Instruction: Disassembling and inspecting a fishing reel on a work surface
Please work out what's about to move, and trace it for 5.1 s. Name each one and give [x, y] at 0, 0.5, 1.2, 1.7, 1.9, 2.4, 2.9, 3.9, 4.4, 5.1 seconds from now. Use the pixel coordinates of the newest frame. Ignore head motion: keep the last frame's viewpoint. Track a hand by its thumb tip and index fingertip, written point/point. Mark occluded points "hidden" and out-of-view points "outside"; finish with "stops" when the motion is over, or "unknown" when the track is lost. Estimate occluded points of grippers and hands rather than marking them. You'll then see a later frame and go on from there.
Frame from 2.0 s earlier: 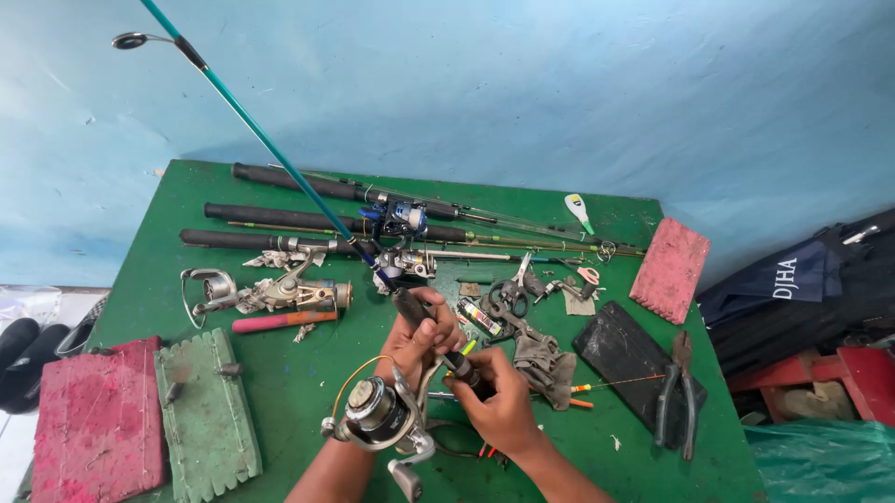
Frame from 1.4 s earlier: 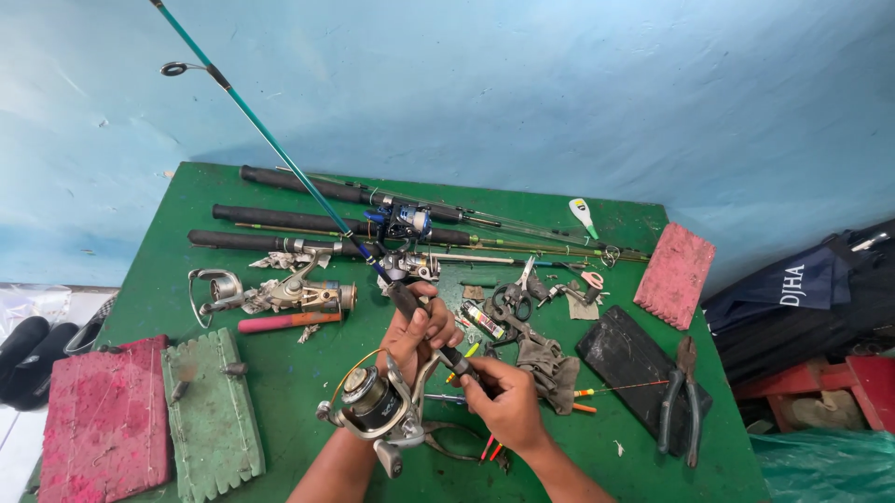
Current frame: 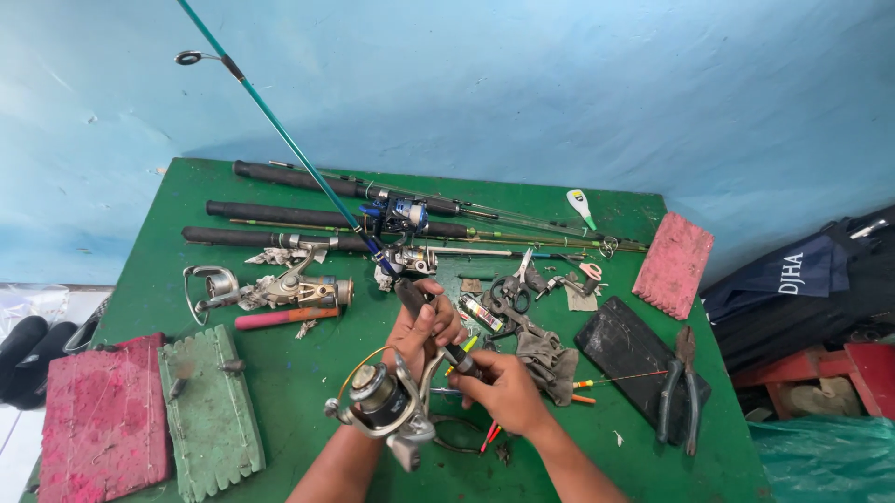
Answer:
teal fishing rod with black grip: [407, 291] [393, 286] [397, 287] [396, 287] [393, 287] [389, 280] [390, 284] [412, 293] [413, 291] [423, 295]
silver spinning reel with black spool and gold bail: [385, 400] [374, 397] [375, 394] [375, 393] [375, 393] [373, 383] [381, 388] [442, 404] [446, 394] [471, 388]
left hand: [428, 311]/[437, 287] [410, 301]/[421, 280] [414, 301]/[424, 282] [413, 298]/[424, 281] [411, 298]/[421, 282] [409, 289]/[417, 276] [411, 291]/[420, 279] [440, 305]/[434, 294] [444, 303]/[443, 299] [452, 309]/[449, 299]
right hand: [456, 385]/[459, 386] [467, 372]/[451, 373] [468, 373]/[446, 357] [471, 369]/[452, 349] [455, 384]/[458, 367] [465, 368]/[446, 347] [458, 373]/[460, 331] [448, 382]/[452, 350] [456, 373]/[455, 354] [461, 376]/[467, 362]

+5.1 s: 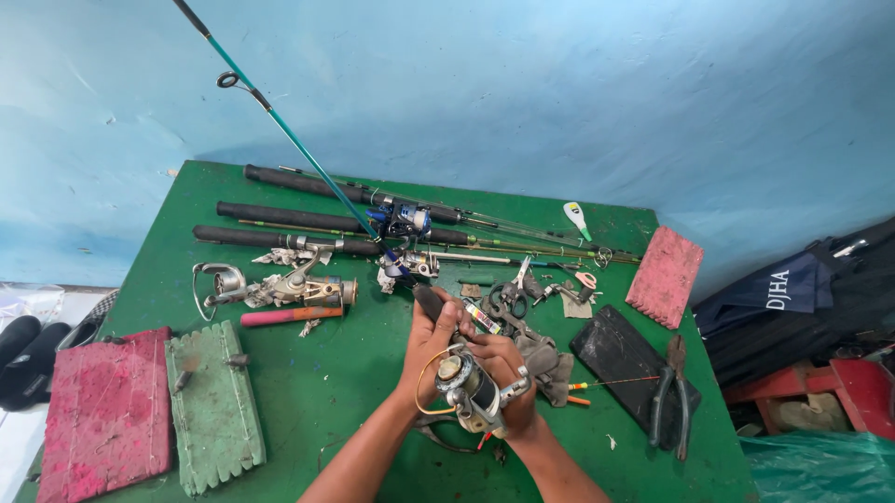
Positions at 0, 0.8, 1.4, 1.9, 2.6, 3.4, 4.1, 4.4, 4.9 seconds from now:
teal fishing rod with black grip: [425, 296] [427, 298] [426, 299] [390, 287] [417, 299] stops
silver spinning reel with black spool and gold bail: [470, 387] [513, 336] [522, 355] [515, 349] [511, 330] [508, 340] [480, 358] [478, 356] [425, 324]
left hand: [453, 309]/[450, 301] [460, 321]/[458, 318] [441, 313]/[458, 318] [417, 289]/[424, 285] [428, 301]/[450, 309] [453, 314]/[459, 322] [428, 408]/[465, 327] [452, 373]/[472, 326] [415, 342]/[442, 335]
right hand: [460, 375]/[466, 361] [494, 367]/[485, 346] [482, 353]/[477, 343] [509, 354]/[513, 327] [513, 320]/[519, 315] [490, 343]/[489, 334] [489, 384]/[459, 387] [504, 357]/[491, 400] [481, 355]/[471, 363]

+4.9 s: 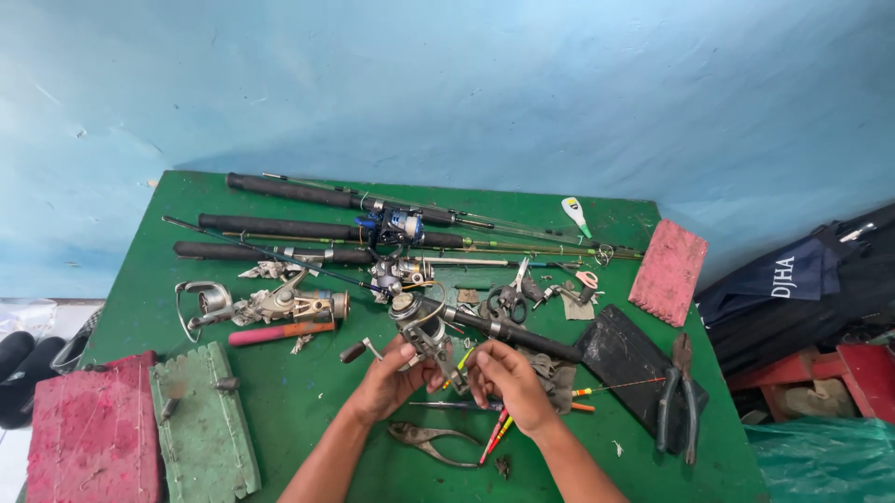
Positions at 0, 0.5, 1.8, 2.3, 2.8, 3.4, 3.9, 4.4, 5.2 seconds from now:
silver spinning reel with black spool and gold bail: [421, 328] [444, 343] [449, 344] [449, 345] [450, 342] [436, 339] [435, 338] [443, 344] [450, 344]
left hand: [411, 349]/[439, 339] [439, 371]/[453, 354] [446, 369]/[454, 355] [442, 370]/[457, 358] [438, 367]/[461, 358] [433, 367]/[444, 347] [430, 365]/[442, 350] [438, 374]/[451, 349] [446, 377]/[458, 337]
right hand: [481, 358]/[471, 366] [471, 367]/[468, 367] [466, 364]/[466, 379] [465, 370]/[455, 373] [465, 380]/[457, 373] [461, 366]/[457, 355] [462, 370]/[459, 354] [465, 370]/[462, 356] [473, 372]/[476, 364]

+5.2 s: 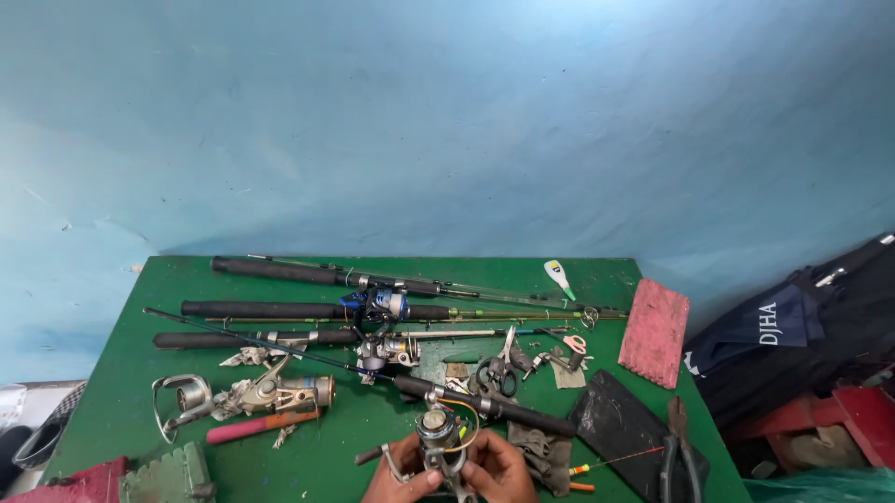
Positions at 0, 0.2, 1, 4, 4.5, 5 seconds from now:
silver spinning reel with black spool and gold bail: [441, 440] [443, 446] [446, 445] [441, 447] [446, 458] [451, 470]
left hand: [437, 481]/[448, 432] [436, 483]/[445, 437] [441, 487]/[453, 438] [432, 488]/[453, 453] unknown

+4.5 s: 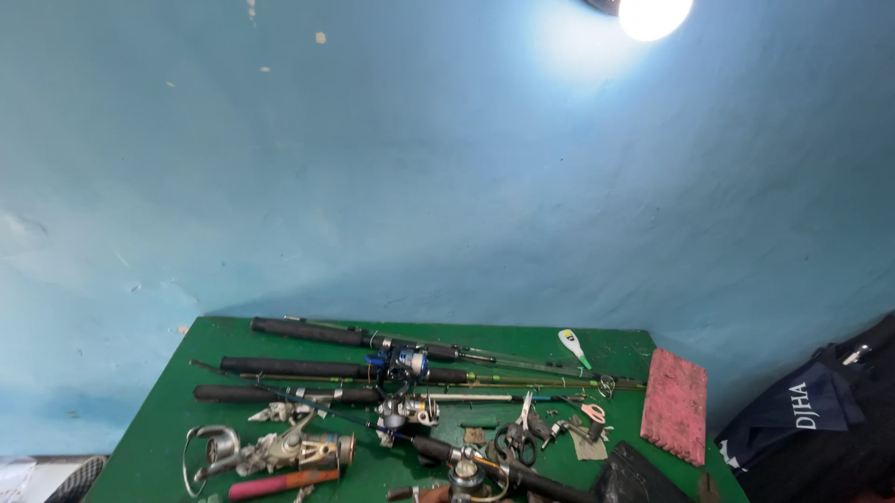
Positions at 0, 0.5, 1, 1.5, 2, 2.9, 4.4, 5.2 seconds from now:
silver spinning reel with black spool and gold bail: outside outside outside outside outside outside [455, 491] [464, 491]

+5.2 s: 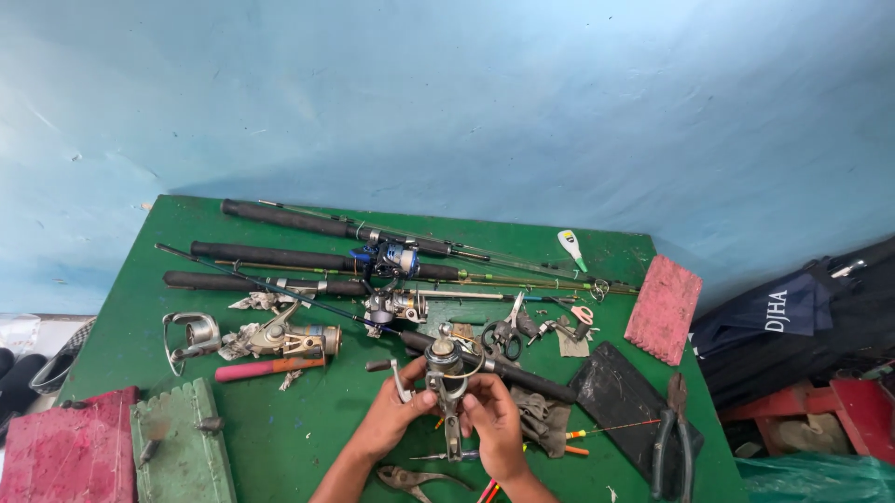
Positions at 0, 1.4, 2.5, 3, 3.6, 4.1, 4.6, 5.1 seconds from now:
silver spinning reel with black spool and gold bail: [446, 372] [439, 371] [442, 367] [432, 364] [428, 365] [412, 365] [439, 376] [436, 372]
left hand: [436, 398]/[443, 361] [426, 396]/[436, 363] [446, 406]/[445, 368] [436, 398]/[437, 365] [428, 395]/[432, 364] [417, 387]/[423, 356] [435, 405]/[440, 372] [426, 392]/[434, 384]
right hand: [468, 402]/[465, 386] [460, 404]/[463, 382] [473, 401]/[471, 378] [467, 403]/[465, 384] [464, 403]/[463, 387] [477, 386]/[469, 385] [459, 407]/[461, 397] [458, 406]/[460, 402]

